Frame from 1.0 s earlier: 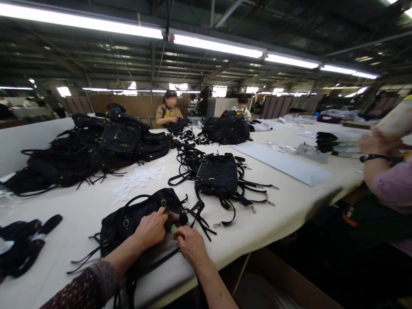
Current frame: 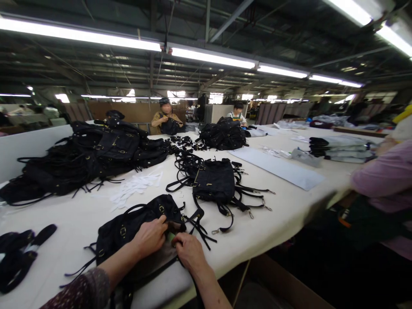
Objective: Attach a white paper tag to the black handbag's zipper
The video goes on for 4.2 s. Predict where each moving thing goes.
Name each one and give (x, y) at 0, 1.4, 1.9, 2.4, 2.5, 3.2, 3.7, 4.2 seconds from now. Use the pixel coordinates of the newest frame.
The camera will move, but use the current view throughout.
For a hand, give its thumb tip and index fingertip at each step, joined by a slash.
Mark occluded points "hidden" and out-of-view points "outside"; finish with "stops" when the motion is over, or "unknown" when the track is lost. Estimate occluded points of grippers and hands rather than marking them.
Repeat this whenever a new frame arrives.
black handbag with gold buckles: (136, 236) (153, 219) (149, 223) (145, 227) (133, 236) (134, 237) (136, 236) (139, 237)
right hand: (180, 243)/(172, 244) (170, 245)/(167, 237) unknown

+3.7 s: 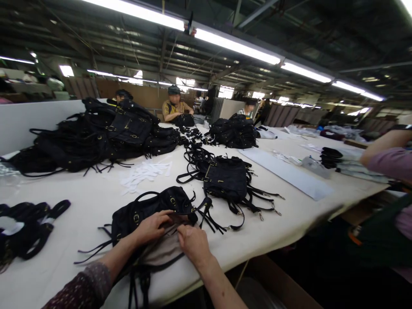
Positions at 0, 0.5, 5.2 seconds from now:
right hand: (179, 233)/(179, 233) (170, 238)/(172, 232) unknown

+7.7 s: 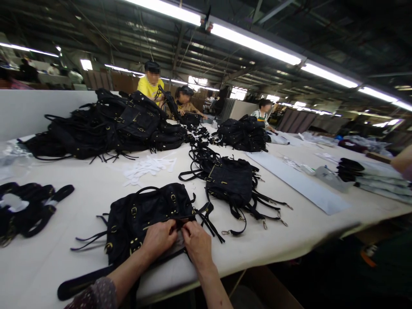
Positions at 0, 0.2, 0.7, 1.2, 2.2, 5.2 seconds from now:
left hand: (172, 229)/(174, 229) (169, 232)/(171, 233) (168, 233)/(170, 234) (168, 232)/(169, 234) (169, 229)/(171, 227) (76, 213)/(85, 194)
right hand: (185, 228)/(184, 231) (184, 232)/(182, 235) (181, 231)/(181, 234) (184, 233)/(178, 229) (181, 228)/(175, 230) (166, 236)/(164, 240)

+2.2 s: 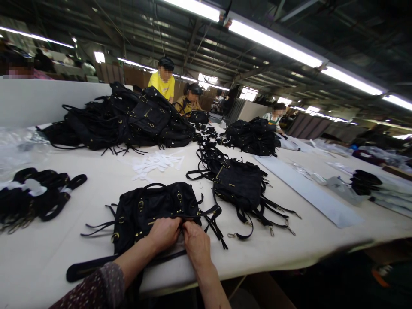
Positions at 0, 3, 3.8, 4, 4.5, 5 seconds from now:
white serrated paper tag: hidden (106, 196) (165, 232) (170, 234) (157, 253) (175, 257)
left hand: (177, 227)/(179, 226) (94, 205)/(103, 187) (152, 237)/(162, 210) (145, 232)/(162, 204) (143, 238)/(161, 228) (155, 231)/(164, 235)
right hand: (190, 228)/(183, 229) (175, 234)/(173, 238) (179, 236)/(175, 240) stops

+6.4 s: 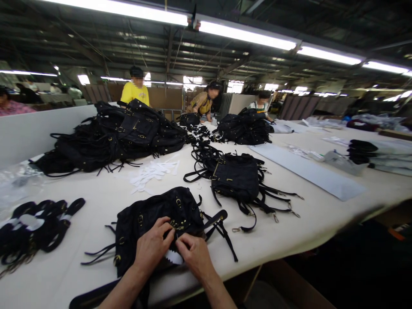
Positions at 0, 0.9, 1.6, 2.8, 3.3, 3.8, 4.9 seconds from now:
white serrated paper tag: (173, 257) (173, 257) (173, 257) (163, 270) (164, 263) (165, 258) (167, 253)
left hand: (170, 229)/(173, 230) (162, 235)/(166, 232) (165, 237)/(168, 234) (167, 237)/(170, 238) (169, 233)/(169, 236) (168, 229)/(170, 234) (174, 221)/(174, 224)
right hand: (180, 240)/(179, 250) (183, 236)/(180, 239) (175, 239)/(171, 239) (174, 238)/(171, 241) (183, 236)/(181, 229) (197, 246)/(191, 240) (182, 232)/(184, 230)

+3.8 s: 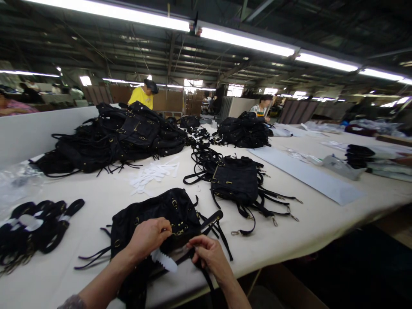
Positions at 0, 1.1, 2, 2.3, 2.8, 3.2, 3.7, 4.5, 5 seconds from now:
left hand: (168, 231)/(169, 236) (173, 223)/(173, 226) (171, 236)/(175, 239) (170, 231)/(173, 233) (173, 232)/(176, 235) (174, 236)/(177, 239) (173, 237)/(175, 241) (170, 240)/(173, 246) (147, 232)/(152, 226)
right hand: (196, 249)/(190, 243) (181, 234)/(183, 233) (181, 236)/(182, 237) (180, 237)/(180, 237) (178, 234)/(179, 234) (182, 234)/(181, 234) (180, 236)/(180, 235) (177, 241)/(174, 240) (190, 240)/(187, 235)

